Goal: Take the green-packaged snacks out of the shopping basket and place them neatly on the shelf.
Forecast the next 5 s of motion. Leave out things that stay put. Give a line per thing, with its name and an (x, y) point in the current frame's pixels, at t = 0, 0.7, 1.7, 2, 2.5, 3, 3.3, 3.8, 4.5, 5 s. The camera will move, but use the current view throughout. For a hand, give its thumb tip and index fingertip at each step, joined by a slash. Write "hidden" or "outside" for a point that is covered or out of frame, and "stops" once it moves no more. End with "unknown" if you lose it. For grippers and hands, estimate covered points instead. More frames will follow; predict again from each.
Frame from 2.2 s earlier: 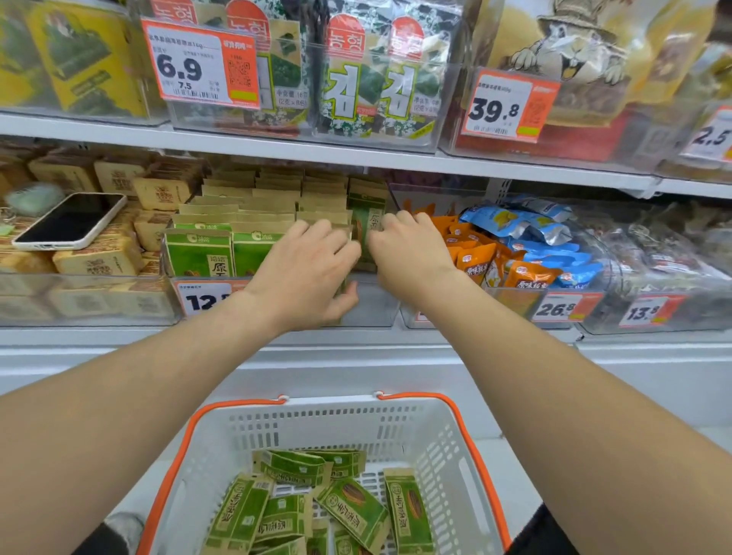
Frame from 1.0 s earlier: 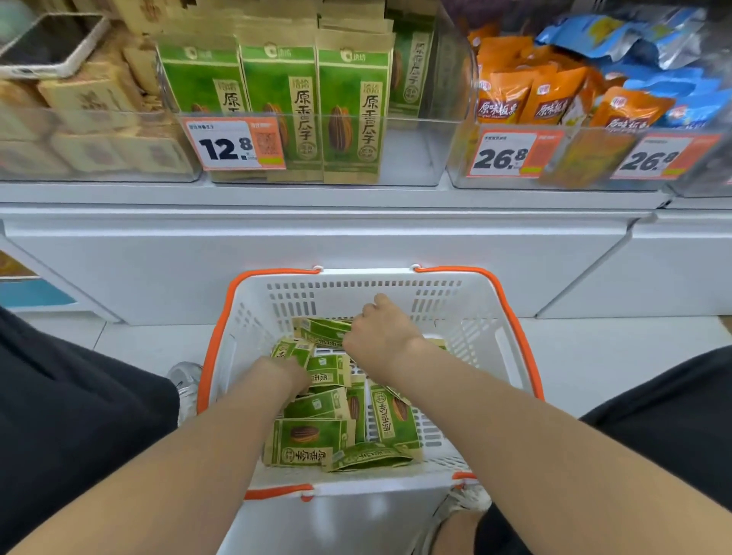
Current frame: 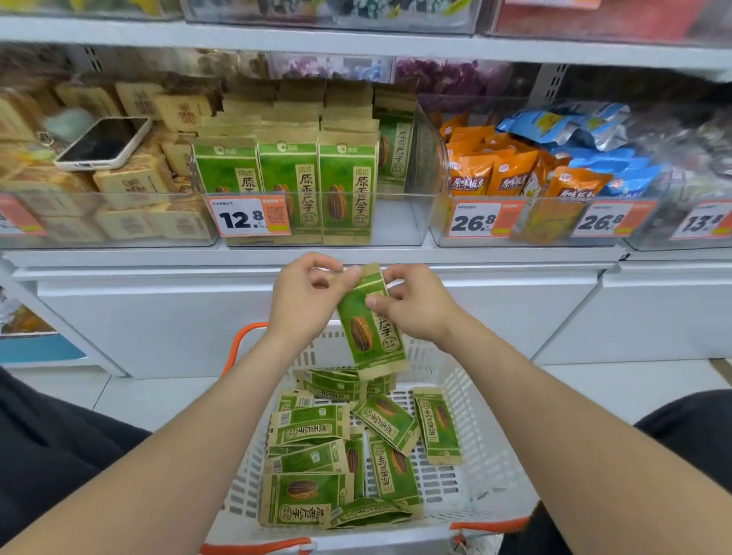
green sunflower seed packet: (371, 323) (418, 117) (391, 139) (391, 143) (396, 141) (397, 144) (395, 153) stops
green sunflower seed packet: (329, 385) (329, 385) (329, 385) (329, 385) (329, 385) (329, 385) (329, 385) (329, 385) (343, 388) (364, 356)
left hand: (356, 267)/(344, 276) (386, 74)/(385, 105) (394, 165)/(359, 135) (391, 168)/(355, 138) (390, 176)/(349, 130) (375, 181)/(359, 127) (377, 245)/(357, 245) (343, 387)/(340, 382) (333, 388)/(338, 385) (351, 330)/(358, 339)
right hand: (368, 298)/(373, 294) (407, 126)/(440, 53) (419, 139)/(413, 111) (407, 151)/(403, 138) (394, 192)/(393, 169) (412, 164)/(408, 159) (400, 185)/(406, 179) (397, 368)/(398, 366) (391, 352)/(387, 352) (405, 332)/(378, 314)

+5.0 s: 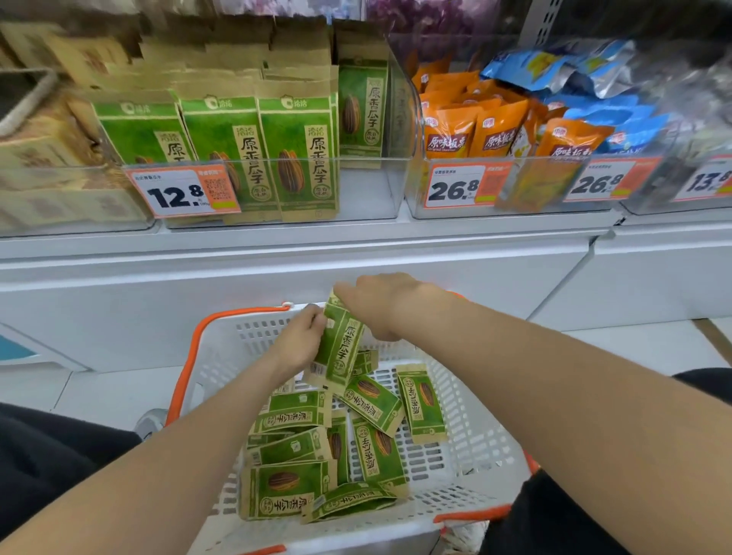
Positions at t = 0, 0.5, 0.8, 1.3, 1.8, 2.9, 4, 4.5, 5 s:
green sunflower seed packet: (337, 343) (342, 304) (352, 258) (391, 51) (365, 123) (362, 111) (361, 100) stops
green sunflower seed packet: (364, 360) (364, 360) (364, 360) (364, 360) (364, 360) (364, 360) (361, 361) (361, 357) (361, 320)
left hand: (323, 314)/(332, 324) (346, 263)/(362, 298) (331, 209)/(345, 252) (321, 86)/(316, 52) (350, 131)/(307, 82) (351, 137)/(312, 40) (336, 363)/(361, 346) (360, 364)/(363, 357) (338, 277)/(351, 276)
right hand: (380, 317)/(350, 297) (360, 296)/(384, 280) (343, 233)/(368, 230) (408, 37)/outside (386, 109)/(379, 72) (370, 121)/(375, 97) (382, 322)/(380, 324) (385, 304)/(386, 308) (375, 291)/(404, 288)

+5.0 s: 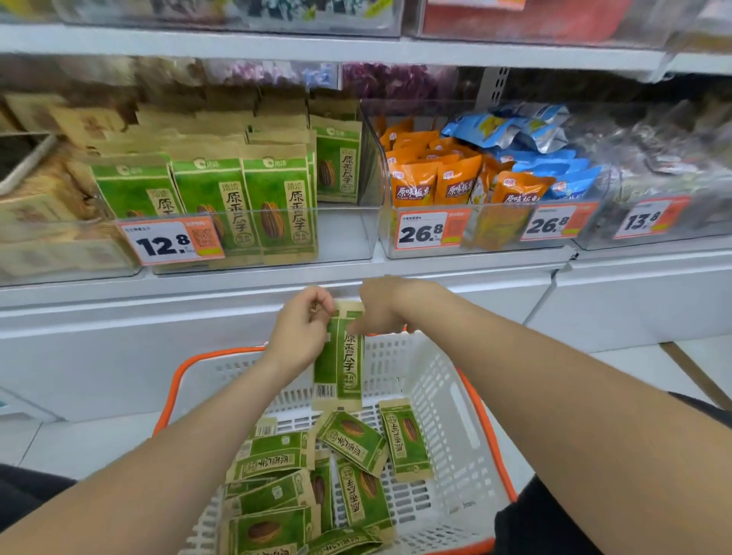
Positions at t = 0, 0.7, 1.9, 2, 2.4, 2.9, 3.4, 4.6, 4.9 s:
green sunflower seed packet: (340, 356) (367, 181) (349, 174) (340, 177) (334, 158) (335, 144) (335, 143) (337, 163) (337, 163)
left hand: (319, 315)/(330, 314) (405, 202)/(366, 166) (324, 167)/(301, 131) (323, 166)/(289, 135) (326, 167)/(288, 128) (325, 177)/(290, 134) (333, 185)/(285, 132) (294, 436)/(308, 438) (269, 497)/(313, 479)
right hand: (352, 327)/(380, 324) (374, 150)/(389, 155) (352, 174)/(357, 151) (354, 175)/(351, 143) (364, 159)/(355, 100) (348, 175)/(338, 165) (345, 186)/(341, 170) (390, 424)/(386, 430) (367, 434)/(368, 444)

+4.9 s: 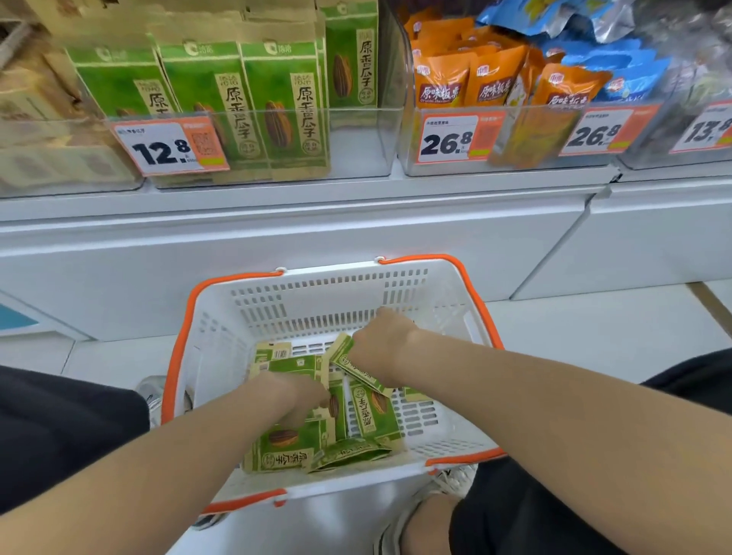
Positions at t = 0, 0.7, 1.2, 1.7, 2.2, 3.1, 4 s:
green sunflower seed packet: (289, 446) (304, 427) (335, 302) (351, 204) (364, 18) (372, 5) (342, 56)
left hand: (287, 408)/(328, 396) (323, 404)/(328, 401) (339, 264)/(344, 264) (358, 158)/(354, 205) outside/(348, 32) (343, 86)/(311, 19) (348, 100)/(301, 25)
right hand: (380, 355)/(381, 363) (380, 351)/(381, 360) (357, 293)/(350, 267) (363, 193)/(401, 186) outside outside (356, 82)/outside

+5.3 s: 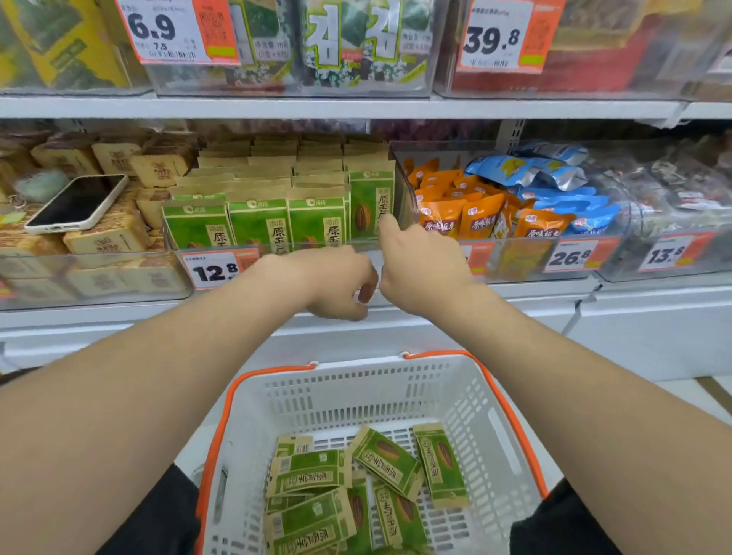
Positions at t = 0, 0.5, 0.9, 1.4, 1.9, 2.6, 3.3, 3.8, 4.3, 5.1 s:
green sunflower seed packet: (309, 521) (309, 521) (309, 521) (326, 528) (330, 516) (382, 340) (381, 195) (375, 192) (367, 211) (380, 250)
left hand: (364, 311)/(362, 299) (336, 451)/(341, 448) (308, 499)/(355, 488) (319, 510)/(362, 501) (345, 488)/(342, 491) (341, 296)/(350, 319) (350, 171)/(343, 194) (357, 221)/(326, 184) (361, 228)/(333, 173) (354, 294)/(341, 297)
right hand: (389, 262)/(391, 237) (392, 426)/(389, 426) (383, 445)/(381, 448) (377, 455)/(371, 458) (381, 450)/(372, 451) (365, 321)/(374, 314) (379, 187)/(401, 121) (385, 197)/(373, 154) (387, 210)/(389, 157) (386, 313)/(393, 310)

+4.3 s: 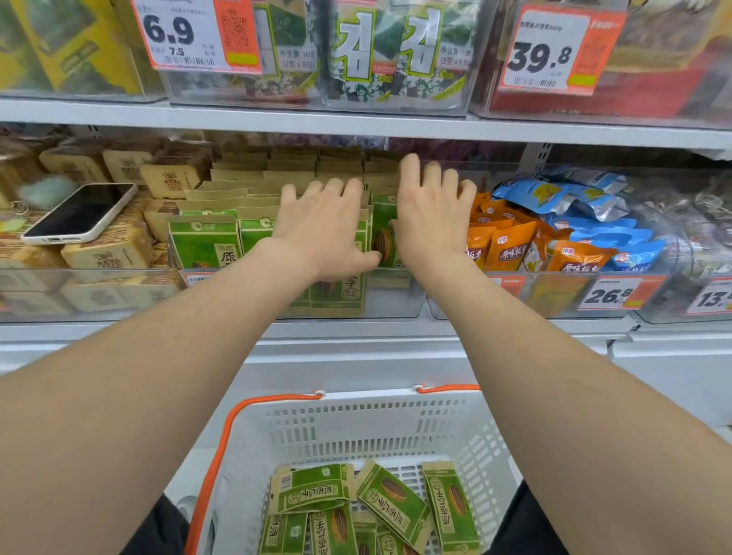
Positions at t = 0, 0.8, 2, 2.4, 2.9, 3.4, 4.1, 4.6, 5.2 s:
green sunflower seed packet: (389, 235) (404, 282) (404, 282) (404, 282) (404, 282) (404, 282) (404, 282) hidden hidden
green sunflower seed packet: outside outside outside outside (395, 419) (384, 294) (400, 223) (392, 257) (388, 240)
left hand: (381, 253)/(353, 193) (371, 327)/(357, 328) outside (375, 514)/(391, 533) (373, 381)/(385, 392) (355, 256)/(360, 269) (390, 243)/(351, 196) (380, 216)/(360, 195) (378, 216)/(350, 197)
right hand: (409, 233)/(414, 177) (406, 349)/(414, 347) (432, 518)/(420, 516) (449, 505)/(433, 465) (397, 437)/(399, 363) (387, 290)/(399, 276) (431, 228)/(394, 163) (398, 257)/(397, 204) (397, 253)/(393, 191)

